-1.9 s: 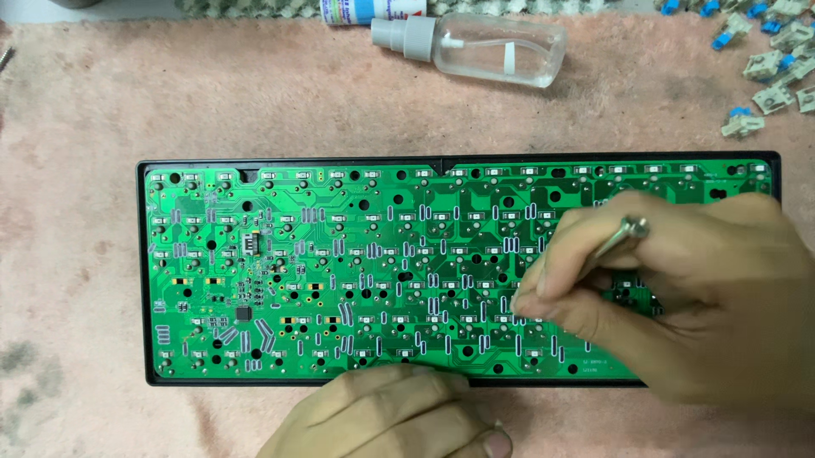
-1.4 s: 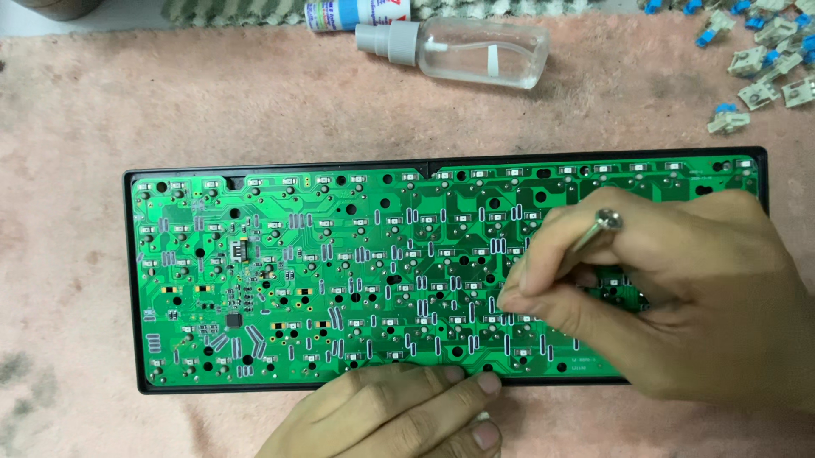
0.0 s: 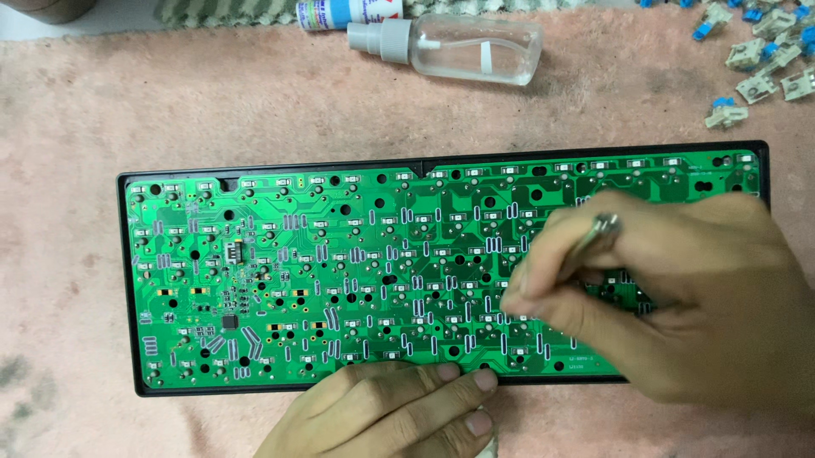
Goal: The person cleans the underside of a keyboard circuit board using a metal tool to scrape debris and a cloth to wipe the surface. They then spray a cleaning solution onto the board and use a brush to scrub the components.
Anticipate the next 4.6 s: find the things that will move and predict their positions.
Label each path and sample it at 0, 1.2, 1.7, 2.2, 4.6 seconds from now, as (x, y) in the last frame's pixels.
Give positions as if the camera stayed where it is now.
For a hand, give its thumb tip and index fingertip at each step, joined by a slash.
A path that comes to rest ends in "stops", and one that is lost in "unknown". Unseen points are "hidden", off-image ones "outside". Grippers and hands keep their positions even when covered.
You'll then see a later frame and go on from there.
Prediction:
small metal precision screwdriver: (573, 257) (573, 291) (569, 310) outside (577, 242)
crumpled white tissue: (486, 445) (485, 448) (485, 447) (501, 318) hidden
left hand: (486, 423)/(485, 388) (479, 427)/(490, 409) (482, 428)/(487, 401) (502, 340)/(498, 290) (585, 441)/(592, 388)
right hand: (511, 300)/(530, 290) (509, 333)/(521, 340) (511, 340)/(518, 353) (690, 239)/(743, 224) (535, 298)/(601, 170)

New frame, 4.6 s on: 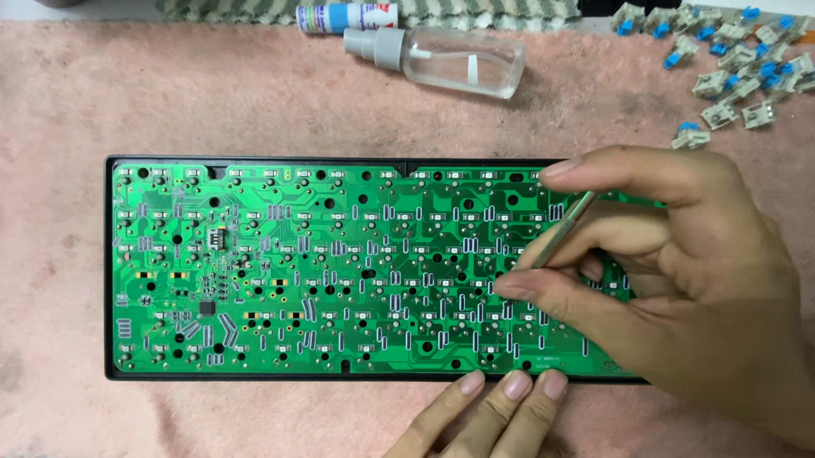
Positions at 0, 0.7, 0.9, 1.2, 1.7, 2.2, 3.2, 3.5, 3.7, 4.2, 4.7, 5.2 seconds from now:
small metal precision screwdriver: (548, 248) (534, 243) (537, 243) (538, 240) (541, 238) (539, 255) outside (740, 68) (714, 80) (598, 231) (582, 231) (583, 232)
left hand: (550, 442)/(559, 391) (564, 456)/(560, 403) outside/(569, 426) (557, 453)/(569, 433) outside/(568, 427) (535, 457)/(562, 391) (426, 425)/(409, 272) (430, 421)/(400, 261) (423, 423)/(401, 257) (437, 437)/(387, 254) (438, 426)/(389, 255) (446, 421)/(390, 258)
right hand: (508, 300)/(571, 182) (488, 283)/(532, 166) (500, 288)/(536, 165) (505, 282)/(543, 162) (503, 283)/(541, 162) (500, 299)/(532, 178) (739, 97)/outside (680, 92)/outside (658, 97)/outside (550, 275)/(623, 156) (524, 266)/(592, 157) (536, 281)/(595, 157)

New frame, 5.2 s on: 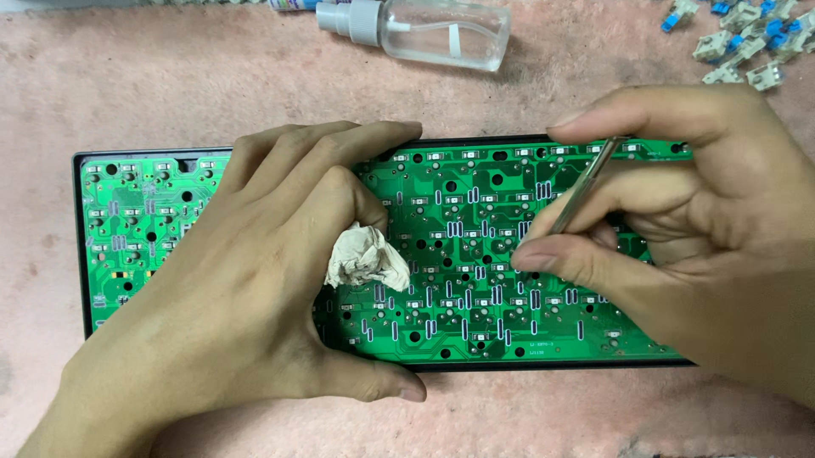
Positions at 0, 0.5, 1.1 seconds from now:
right hand: (523, 263)/(579, 129) (510, 259)/(559, 130) (503, 259)/(562, 124)

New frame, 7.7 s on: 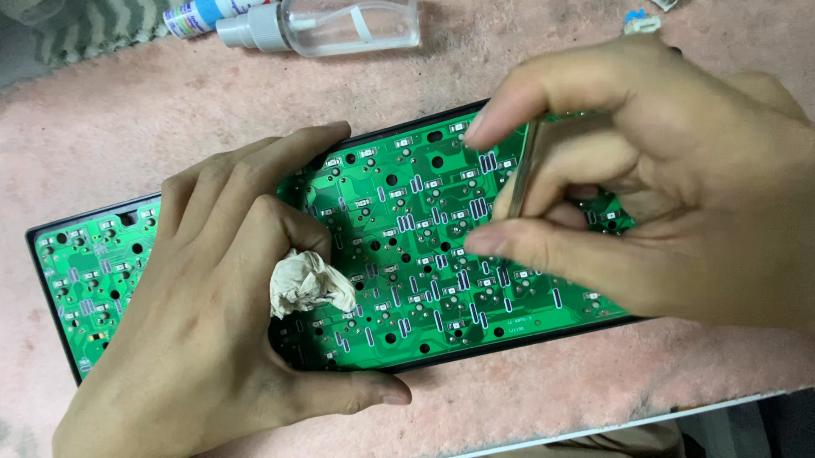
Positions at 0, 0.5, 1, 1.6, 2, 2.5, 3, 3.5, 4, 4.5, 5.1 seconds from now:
small metal precision screwdriver: hidden hidden (509, 226) (536, 139) (538, 143) (546, 153) (571, 146) (573, 153) (545, 150) (464, 257) (468, 253)
crumpled white tissue: (308, 285) (309, 289) (301, 298) (371, 300) (433, 307) (454, 293) (534, 335) (509, 354) outside (491, 448) (493, 441)
left hand: (415, 409)/(317, 261) (411, 412)/(311, 270) (403, 425)/(306, 272) (371, 349)/(363, 277) (430, 361)/(440, 333) (438, 353)/(458, 293) (511, 403)/(539, 300) (480, 410)/(505, 334) outside outside/(491, 441) (490, 447)/(489, 431)

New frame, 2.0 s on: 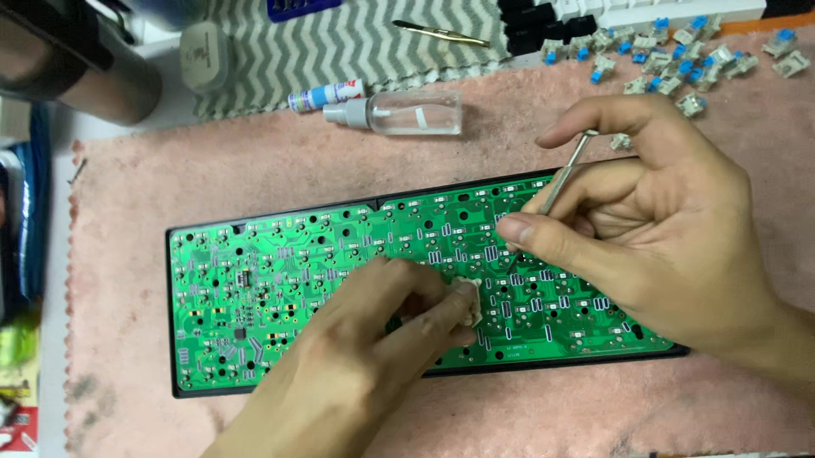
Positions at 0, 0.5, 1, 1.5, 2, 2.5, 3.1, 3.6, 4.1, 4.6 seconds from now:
small metal precision screwdriver: (550, 200) (553, 205) (567, 201) (568, 206) (551, 202) (493, 273) (495, 273) (487, 283) (492, 273) (491, 275)
crumpled white tissue: (467, 303) (483, 299) (538, 328) (519, 348) outside (499, 432) (501, 430) (505, 432) stops
left hand: (462, 336)/(469, 326) (466, 342)/(486, 299) (518, 377)/(543, 303) (494, 382)/(518, 335) outside/(528, 456) (493, 451)/(500, 428) (498, 435)/(498, 421) (506, 441)/(501, 419) (514, 440)/(503, 420) (513, 440)/(505, 420)
right hand: (511, 237)/(546, 146) (509, 240)/(547, 157) (524, 233)/(559, 161) (522, 238)/(561, 167) (505, 259)/(524, 131) (471, 308)/(486, 218) (473, 302)/(487, 219) (463, 312)/(470, 231) (468, 302)/(479, 213) (466, 307)/(476, 220)

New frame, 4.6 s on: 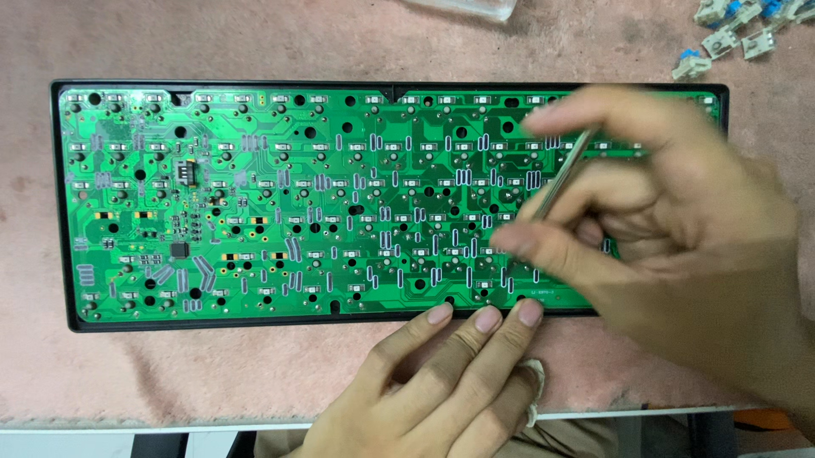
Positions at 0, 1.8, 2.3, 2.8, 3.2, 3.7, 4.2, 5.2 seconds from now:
small metal precision screwdriver: (548, 202) (561, 203) (587, 201) (594, 196) (642, 158) (662, 144) (686, 148) (644, 175)
crumpled white tissue: (535, 387) hidden hidden (532, 356) (537, 231) (547, 299) (613, 347) (613, 382)
right hand: (502, 240)/(543, 125) (516, 248)/(539, 140) (537, 235)/(567, 141) (534, 238)/(569, 144) (585, 177)/(665, 73) (600, 172)/(685, 58) (623, 180)/(701, 64) (593, 223)/(653, 116)

